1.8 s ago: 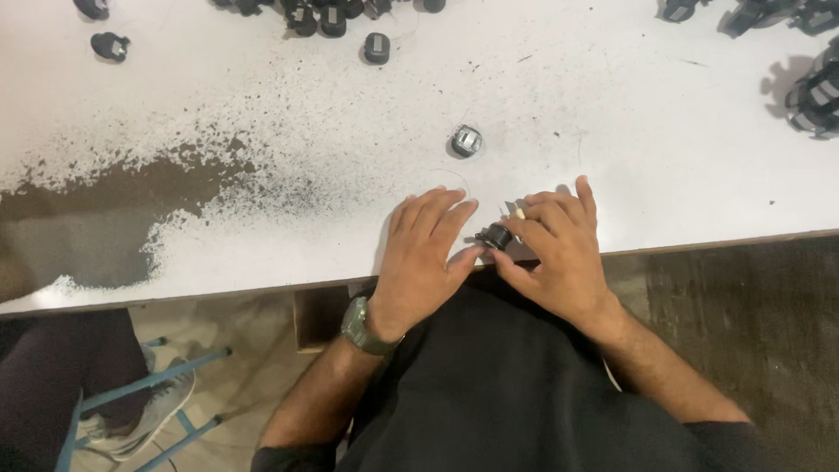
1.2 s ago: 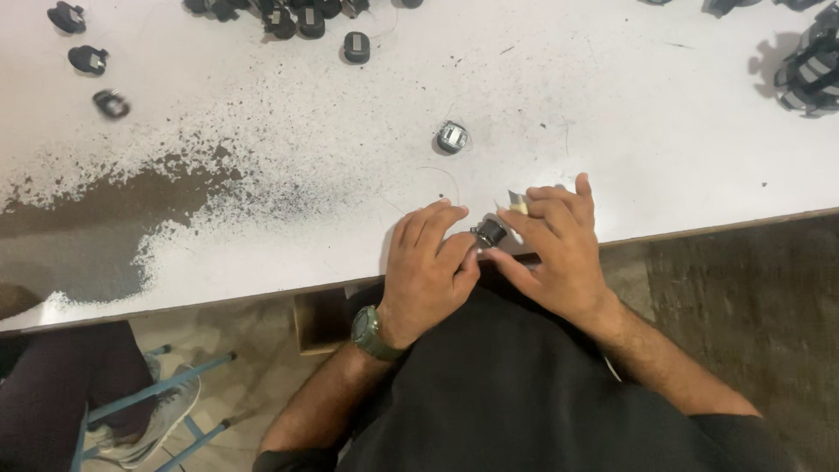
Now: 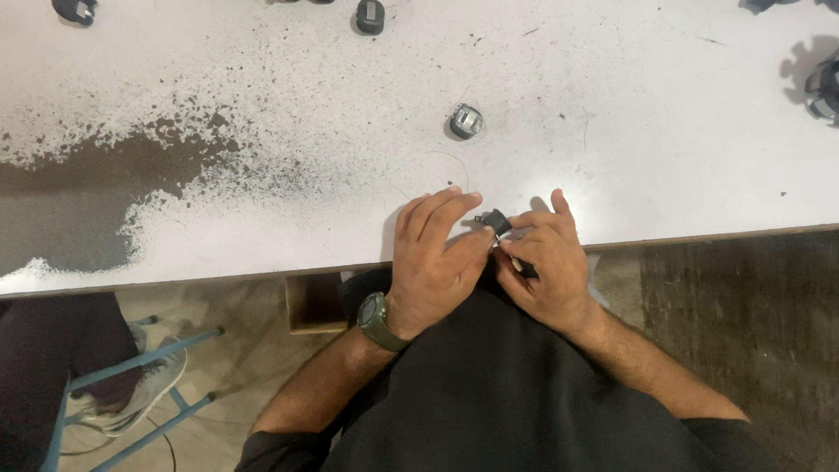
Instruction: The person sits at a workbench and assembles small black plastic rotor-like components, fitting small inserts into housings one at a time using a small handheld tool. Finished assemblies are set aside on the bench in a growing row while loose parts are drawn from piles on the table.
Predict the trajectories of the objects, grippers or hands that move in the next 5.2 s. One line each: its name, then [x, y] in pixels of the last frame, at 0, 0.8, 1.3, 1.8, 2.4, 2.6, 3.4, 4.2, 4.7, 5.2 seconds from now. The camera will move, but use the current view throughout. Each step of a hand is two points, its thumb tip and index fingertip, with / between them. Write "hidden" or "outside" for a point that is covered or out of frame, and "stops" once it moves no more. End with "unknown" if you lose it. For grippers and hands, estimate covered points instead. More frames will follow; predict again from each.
small blade tool with taped handle: [514, 261] [506, 266] [528, 209] [530, 212] [531, 212] [536, 234] [539, 256] [540, 186] [538, 181] [542, 179]
small black coil bobbin: [493, 223] [496, 225] [498, 227] [495, 231] [494, 234] [498, 229] [509, 211] [681, 16] stops
small black coil bobbin: [465, 122] [465, 122] [465, 122] [465, 122] [465, 122] [465, 122] [465, 122] [486, 198] [507, 204] [508, 204]
left hand: [486, 241]/[487, 233] [471, 247]/[473, 235] [472, 244]/[471, 212] [484, 247]/[485, 236] [485, 242]/[479, 240] [488, 248]/[478, 246] [489, 238]/[481, 238] [507, 219]/[487, 194] [504, 209]/[509, 162] [494, 226]/[498, 210]
right hand: [501, 250]/[509, 247] [495, 250]/[498, 253] [519, 245]/[519, 223] [508, 253]/[522, 225] [510, 254]/[521, 226] [524, 253]/[528, 244] [529, 241]/[530, 225] [514, 241]/[523, 201] [512, 228]/[527, 196] [512, 223]/[529, 193]

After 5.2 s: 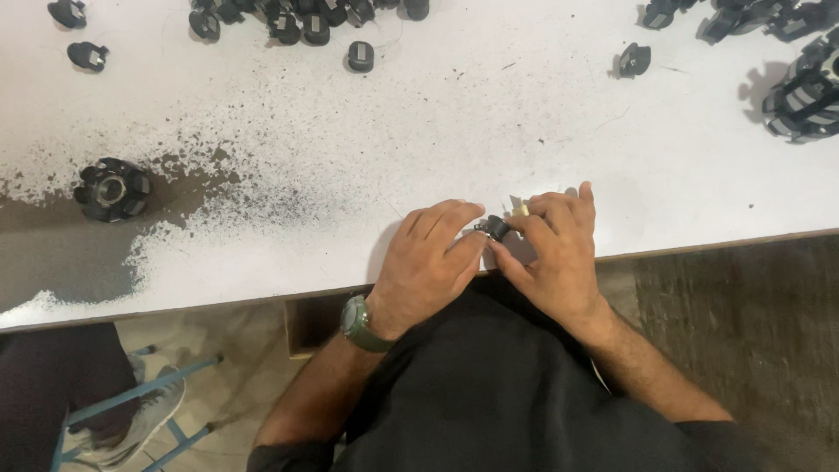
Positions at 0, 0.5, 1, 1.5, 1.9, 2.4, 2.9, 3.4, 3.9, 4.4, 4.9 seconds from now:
small blade tool with taped handle: [519, 207] [536, 265] [516, 257] [521, 254] [511, 265] [506, 262] [527, 204] [529, 212] [532, 214] [533, 214] [520, 267]
left hand: [476, 251]/[479, 236] [489, 251]/[482, 232] [479, 242]/[481, 234] [489, 234]/[488, 223] [482, 239]/[482, 228] [472, 247]/[468, 236] [493, 226]/[493, 218] [500, 248]/[492, 219] [494, 251]/[497, 237] [486, 241]/[482, 231] [490, 249]/[481, 242]
right hand: [495, 247]/[508, 220] [517, 256]/[520, 245] [502, 250]/[507, 242] [505, 247]/[512, 241] [500, 255]/[504, 251] [496, 249]/[491, 245] [503, 242]/[514, 215] [504, 251]/[518, 228] [506, 250]/[522, 227] [511, 253]/[523, 226] [510, 259]/[515, 250]

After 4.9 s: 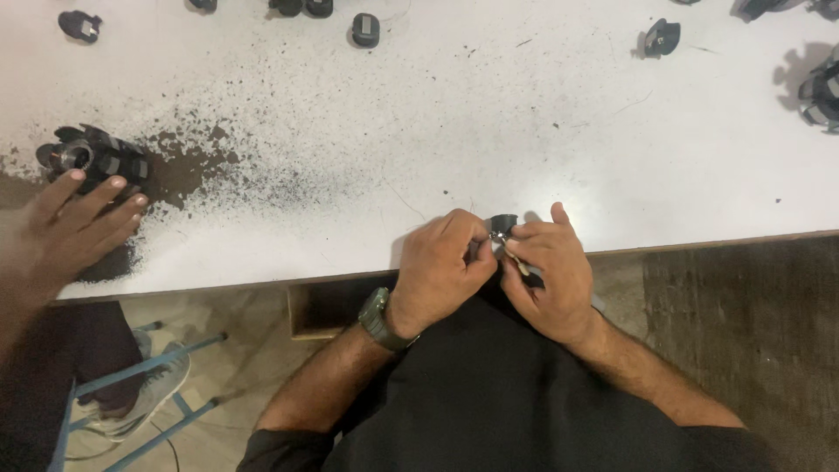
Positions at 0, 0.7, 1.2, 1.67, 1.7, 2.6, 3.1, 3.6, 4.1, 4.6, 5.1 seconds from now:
small blade tool with taped handle: [519, 265] [604, 127] [557, 14] [385, 305] [400, 286] [506, 224] [502, 231] [493, 239] [491, 234] [490, 237] [500, 230]
small black coil bobbin: [502, 228] [580, 122] hidden hidden hidden hidden hidden hidden hidden hidden hidden
black toothed stator ring: [98, 155] [98, 155] [98, 155] [168, 150] [180, 150] [476, 230] [471, 228] [464, 227] [464, 225] [463, 224] [458, 238]
black toothed stator ring: [111, 174] [111, 174] [111, 174] [194, 169] [201, 164] [242, 182] stops
left hand: [488, 245]/[479, 237] [458, 241]/[454, 239] [58, 189]/[10, 186] [189, 165]/[84, 94] [204, 170]/[95, 97] [476, 221]/[458, 216] [474, 235]/[460, 212] [461, 227]/[459, 214] [468, 225]/[460, 220] [455, 226]/[453, 222] [451, 229]/[442, 206]
right hand: [509, 256]/[515, 247] [588, 128]/[598, 120] [541, 32]/[550, 5] [387, 314]/[389, 304] [396, 297]/[397, 288] [497, 223]/[508, 212] [493, 232]/[501, 221] [483, 235]/[489, 224] [483, 232]/[485, 221] [480, 234]/[482, 223] [490, 230]/[496, 220]

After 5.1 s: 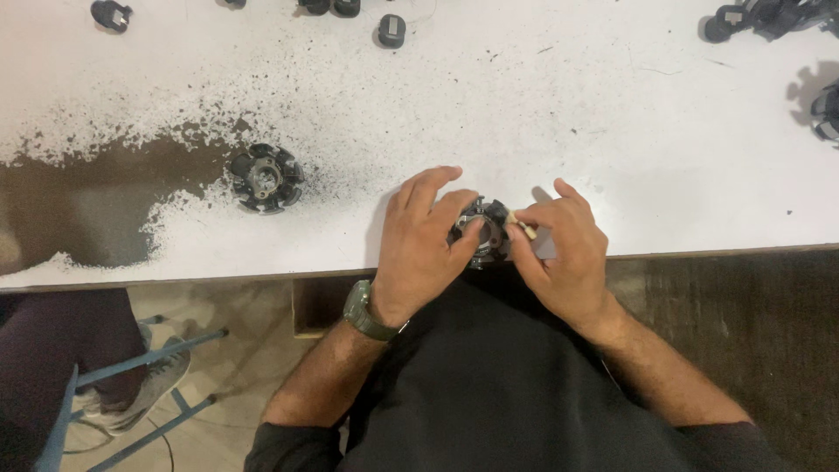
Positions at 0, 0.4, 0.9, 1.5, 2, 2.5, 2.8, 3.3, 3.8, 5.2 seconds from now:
small blade tool with taped handle: [523, 227] [522, 229] [521, 227] [511, 235] [509, 245] [563, 193] [595, 186] [508, 232] [498, 230] [506, 221]
black toothed stator ring: [481, 233] [480, 231] [480, 232] [485, 235] [485, 236] [539, 188] [706, 52] stops
black toothed stator ring: [264, 178] [264, 178] [264, 178] [264, 178] [264, 178] [264, 178] [304, 173] [464, 224] stops
left hand: [474, 225]/[467, 202] [469, 222]/[466, 205] [471, 229]/[476, 213] [475, 218]/[473, 205] [469, 225]/[470, 206] [368, 181]/[333, 163] [335, 182]/[260, 124] [472, 250]/[470, 207] [463, 224]/[460, 210] [445, 216]/[428, 208]
right hand: [513, 227]/[520, 217] [511, 227]/[518, 217] [507, 224]/[514, 215] [499, 234]/[504, 222] [494, 240]/[501, 230] [557, 191]/[561, 185] [596, 187]/[606, 184] [501, 234]/[511, 220] [490, 230]/[489, 215] [495, 221]/[500, 209]

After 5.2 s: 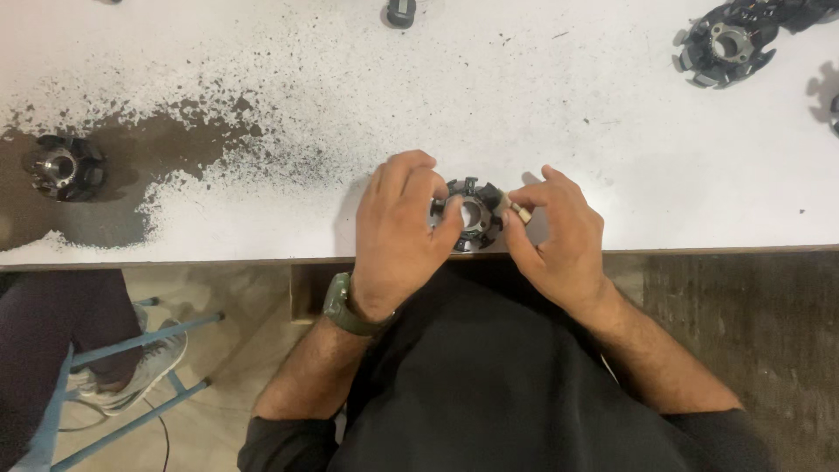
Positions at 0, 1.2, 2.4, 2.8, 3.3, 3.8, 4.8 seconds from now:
small blade tool with taped handle: [518, 211] [518, 215] [546, 183] [593, 168] [551, 183] [568, 197] [519, 214]
black toothed stator ring: [467, 215] [481, 221] [528, 183] [668, 91] stops
black toothed stator ring: [64, 168] [64, 168] [64, 168] [64, 168] [285, 154] [371, 161] [371, 161]
black toothed stator ring: hidden hidden [7, 151] [7, 151] [255, 138] [489, 211] [484, 205]
left hand: [455, 204]/[438, 196] [476, 200]/[477, 185] [444, 228]/[435, 202] [17, 83]/outside [304, 174]/[244, 95] [492, 251]/[518, 149] [488, 214]/[486, 201]
right hand: [507, 211]/[513, 198] [506, 216]/[512, 201] [536, 180]/[541, 171] [593, 176]/[606, 171] [551, 186]/[564, 175] [565, 204]/[582, 188] [510, 213]/[513, 203]

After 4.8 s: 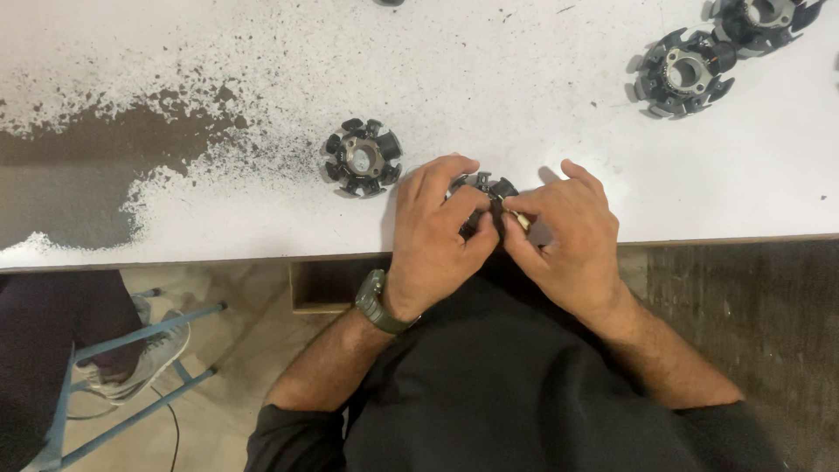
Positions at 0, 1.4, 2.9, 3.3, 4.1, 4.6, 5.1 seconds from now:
small blade tool with taped handle: [519, 218] [518, 224] [524, 221] [525, 213] [520, 235] [513, 241] [581, 193]
black toothed stator ring: [481, 207] [481, 209] [470, 223] [486, 228] [498, 232] [490, 235] [551, 191]
left hand: [486, 218]/[483, 204] [486, 216]/[481, 204] [452, 217]/[445, 189] [469, 218]/[468, 207] [480, 218]/[477, 204] [469, 229]/[473, 216] [430, 205]/[374, 163]
right hand: [510, 216]/[513, 207] [509, 222]/[513, 209] [514, 220]/[520, 210] [511, 211]/[518, 199] [504, 236]/[512, 222] [496, 235]/[505, 227] [566, 190]/[572, 182]

